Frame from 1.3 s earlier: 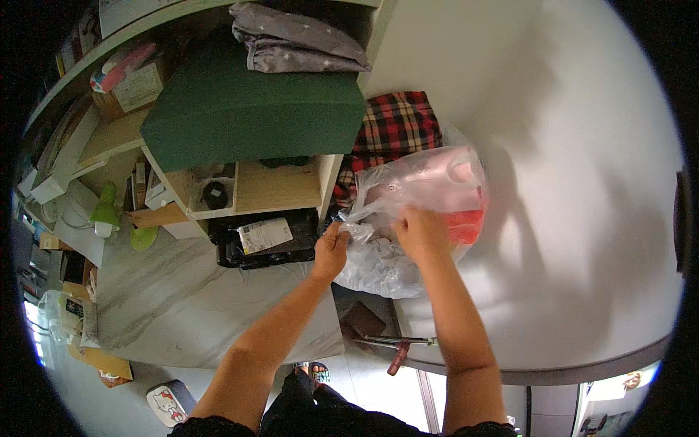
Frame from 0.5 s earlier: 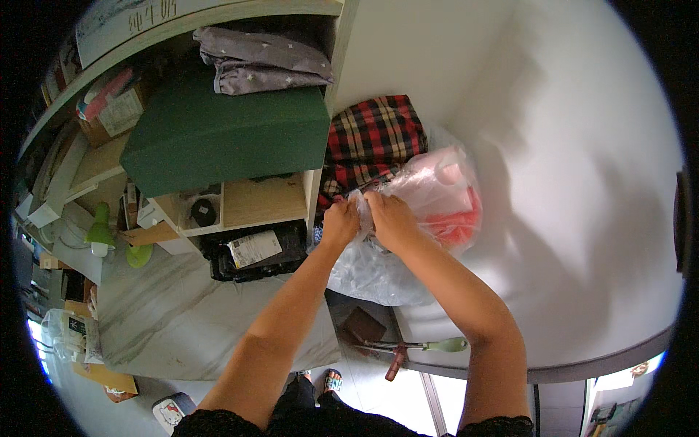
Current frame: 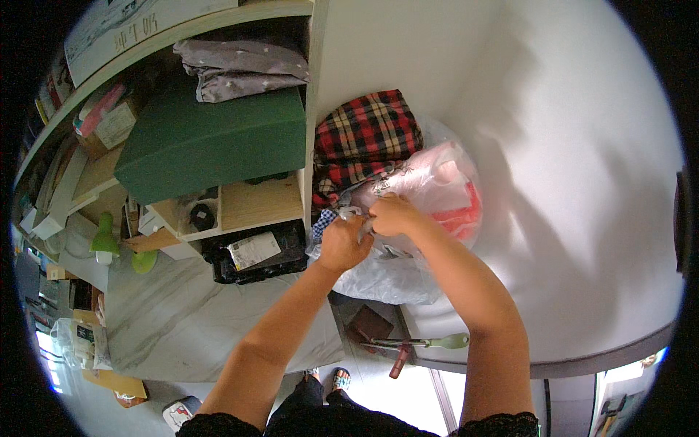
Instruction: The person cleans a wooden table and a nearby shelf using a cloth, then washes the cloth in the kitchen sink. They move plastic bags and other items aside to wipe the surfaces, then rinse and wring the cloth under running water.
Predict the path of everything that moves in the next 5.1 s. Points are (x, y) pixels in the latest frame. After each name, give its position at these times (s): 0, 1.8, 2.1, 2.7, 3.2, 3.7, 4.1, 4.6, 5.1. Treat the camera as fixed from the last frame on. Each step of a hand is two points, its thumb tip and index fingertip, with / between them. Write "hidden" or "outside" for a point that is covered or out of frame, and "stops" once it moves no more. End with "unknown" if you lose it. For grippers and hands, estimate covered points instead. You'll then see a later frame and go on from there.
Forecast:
large translucent plastic bag with pink and red contents: (404, 229) (405, 225) (406, 226) (405, 226) (399, 225) (399, 229) (385, 246) stops
left hand: (367, 232)/(360, 224) (369, 218)/(375, 184) (371, 215)/(363, 217) (367, 217)/(358, 209) (347, 210)/(348, 201) (329, 357)/(318, 342) outside outside unknown
right hand: (379, 219)/(378, 213) (370, 209)/(373, 207) (381, 225)/(386, 212) (379, 223)/(374, 199) (396, 233)/(391, 229) (307, 299)/(294, 285) outside outside (107, 373)/(96, 356)

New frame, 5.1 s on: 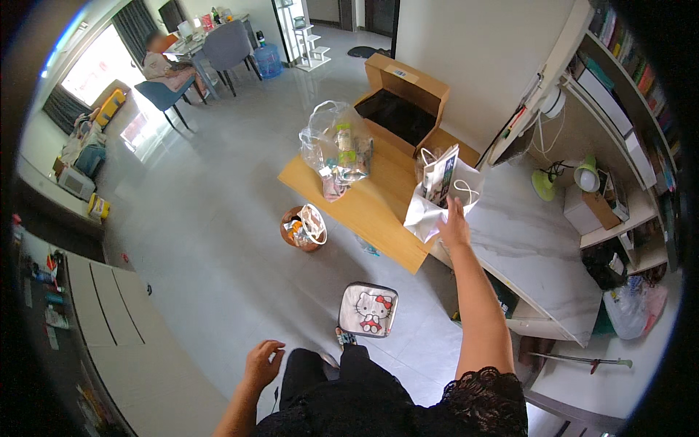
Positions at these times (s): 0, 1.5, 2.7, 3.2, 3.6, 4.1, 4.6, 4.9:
white tote bag with rope handles: (441, 197) (330, 256) (329, 249) (331, 248) (301, 238) stops
white plastic bin ring: (312, 224) (312, 224) (312, 224) (312, 224) (312, 224) (319, 217) (293, 204) (277, 209)
clear and teal plastic wrapper: (369, 247) hidden (361, 244) (305, 230) (294, 222) (280, 211) stops
crumpled white and orange wrapper: (312, 221) (312, 221) (312, 221) (312, 221) (312, 221) (312, 221) (312, 221) (299, 214)
left hand: (284, 351)/(283, 346) (313, 265)/(315, 262) (311, 257)/(314, 256) (312, 264)/(317, 262) (291, 243)/(291, 240) (307, 212)/(308, 211) (274, 208)/(277, 206) (265, 221)/(269, 219)
right hand: (439, 224)/(448, 200) (320, 281)/(322, 280) (370, 250)/(373, 251) (314, 253)/(312, 246) (301, 236)/(302, 235) (297, 233)/(297, 227) (304, 228)/(302, 223) (299, 229)/(303, 210)

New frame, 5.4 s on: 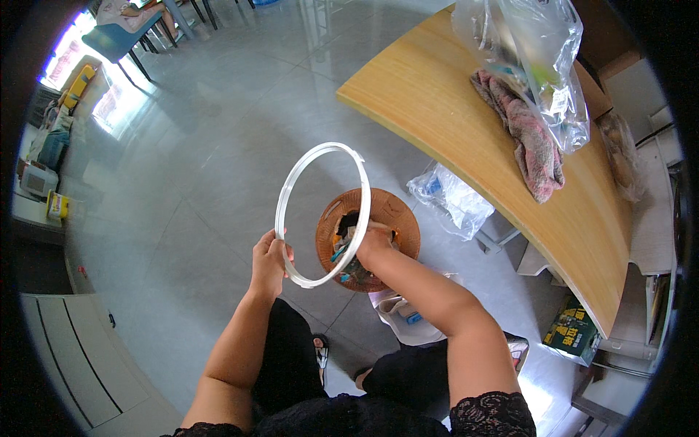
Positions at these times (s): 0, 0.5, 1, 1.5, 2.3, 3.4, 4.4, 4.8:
white tote bag with rope handles: (413, 315) (413, 315) (413, 315) (413, 315) (434, 301) (392, 235) (446, 226) (446, 226)
brown plastic wastebasket: (367, 239) (367, 239) (367, 240) (363, 185) (364, 175) (364, 175) hidden hidden
white plastic bin ring: (322, 215) (364, 239) (367, 238) (364, 183) (367, 170) (367, 170) hidden hidden
crumpled white and orange wrapper: (369, 232) (380, 182) (380, 182) (380, 182) (380, 182) (380, 182) hidden hidden
left hand: (280, 241)/(287, 232) (310, 239)/(306, 229) (319, 242)/(309, 228) (316, 178)/(310, 175) (384, 275)/(360, 243) (348, 231)/(327, 205) (564, 275)/(549, 266) (617, 184)/(610, 179)
right hand: (354, 246)/(358, 236) (382, 271)/(380, 241) (407, 253)/(413, 249) (402, 192)/(406, 195) (453, 300)/(464, 282) (416, 254)/(433, 259) (621, 220)/(628, 210) (623, 183)/(624, 175)

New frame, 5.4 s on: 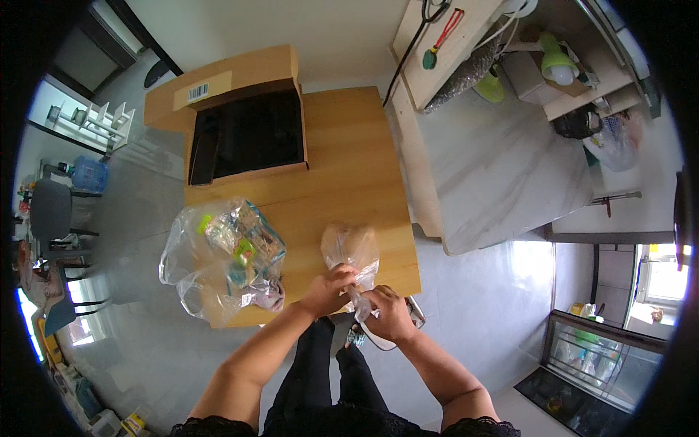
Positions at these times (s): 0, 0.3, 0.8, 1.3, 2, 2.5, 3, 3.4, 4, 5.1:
clear plastic bag of brown food: (351, 257) (369, 299) (503, 250) (493, 193) (505, 190) stops
clear plastic bag with green snack packets: (224, 257) (224, 257) (224, 257) (224, 257) (224, 257) (234, 238) (301, 239) (311, 251) (345, 308) (355, 284)
left hand: (354, 292)/(352, 283) (376, 317)/(375, 306) (341, 313)/(335, 299) (312, 322)/(306, 312) (221, 311)/(216, 308) (178, 229)/(172, 229) (235, 249)/(232, 249) (332, 323)/(338, 304) (307, 386)/(324, 385) (132, 285)/(143, 294)
right hand: (365, 307)/(363, 296) (384, 320)/(390, 315) (566, 235)/(563, 241) (544, 183)/(541, 184) (294, 312)/(296, 276) (267, 256)/(260, 248) (336, 233)/(334, 217) (317, 277)/(312, 242) (341, 353)/(341, 356) (450, 347)/(479, 349)

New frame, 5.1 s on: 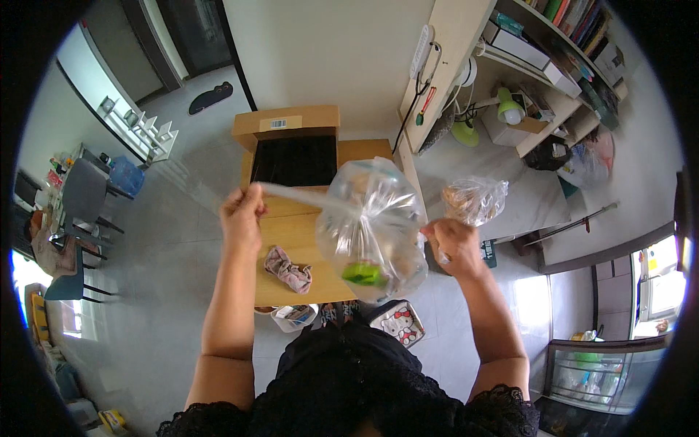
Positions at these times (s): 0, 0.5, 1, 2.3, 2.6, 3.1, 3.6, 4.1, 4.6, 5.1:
clear plastic bag with green snack packets: (370, 232) (351, 256) (356, 250) (356, 252) (356, 254) (362, 248) (460, 172) (452, 163) stops
pink and grey striped cloth: (287, 270) (287, 270) (287, 270) (287, 270) (287, 270) (287, 270) (288, 261) (286, 274) (367, 175) (352, 166)
left hand: (262, 190)/(264, 199) (307, 240)/(308, 249) (355, 265)/(362, 242) (347, 253)/(347, 254) (328, 256)/(329, 253) (353, 257)/(351, 248) (312, 280)/(303, 268) (287, 275)/(274, 275) (310, 260)/(292, 241) (308, 266)/(289, 243)
right hand: (418, 235)/(435, 239) (391, 243)/(383, 251) (352, 259)/(351, 259) (366, 259)/(361, 255) (373, 266)/(372, 264) (374, 249)/(373, 238) (474, 165)/(485, 165) (368, 243)/(371, 221) (372, 184)/(369, 172) (352, 175)/(345, 166)

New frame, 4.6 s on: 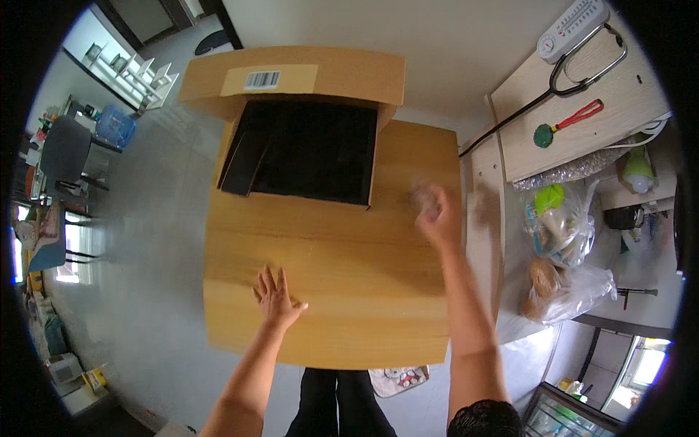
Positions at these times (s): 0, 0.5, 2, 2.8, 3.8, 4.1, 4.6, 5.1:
pink and grey striped cloth: (426, 201) (398, 172) (274, 280) (228, 267) (356, 312) (284, 366) (365, 323) (265, 379)
left hand: (306, 303)/(282, 270) (303, 309)/(278, 271) (238, 316)/(211, 300) (242, 323)/(213, 305) (228, 320)/(206, 305) (209, 309)/(206, 304) (203, 355)/(204, 350) (212, 380)/(218, 376)
right hand: (427, 210)/(427, 190) (395, 179)/(386, 162) (270, 297)/(256, 285) (224, 281)/(213, 266) (341, 329)/(351, 315) (291, 379)/(276, 374) (350, 348)/(352, 328) (269, 382)/(257, 379)

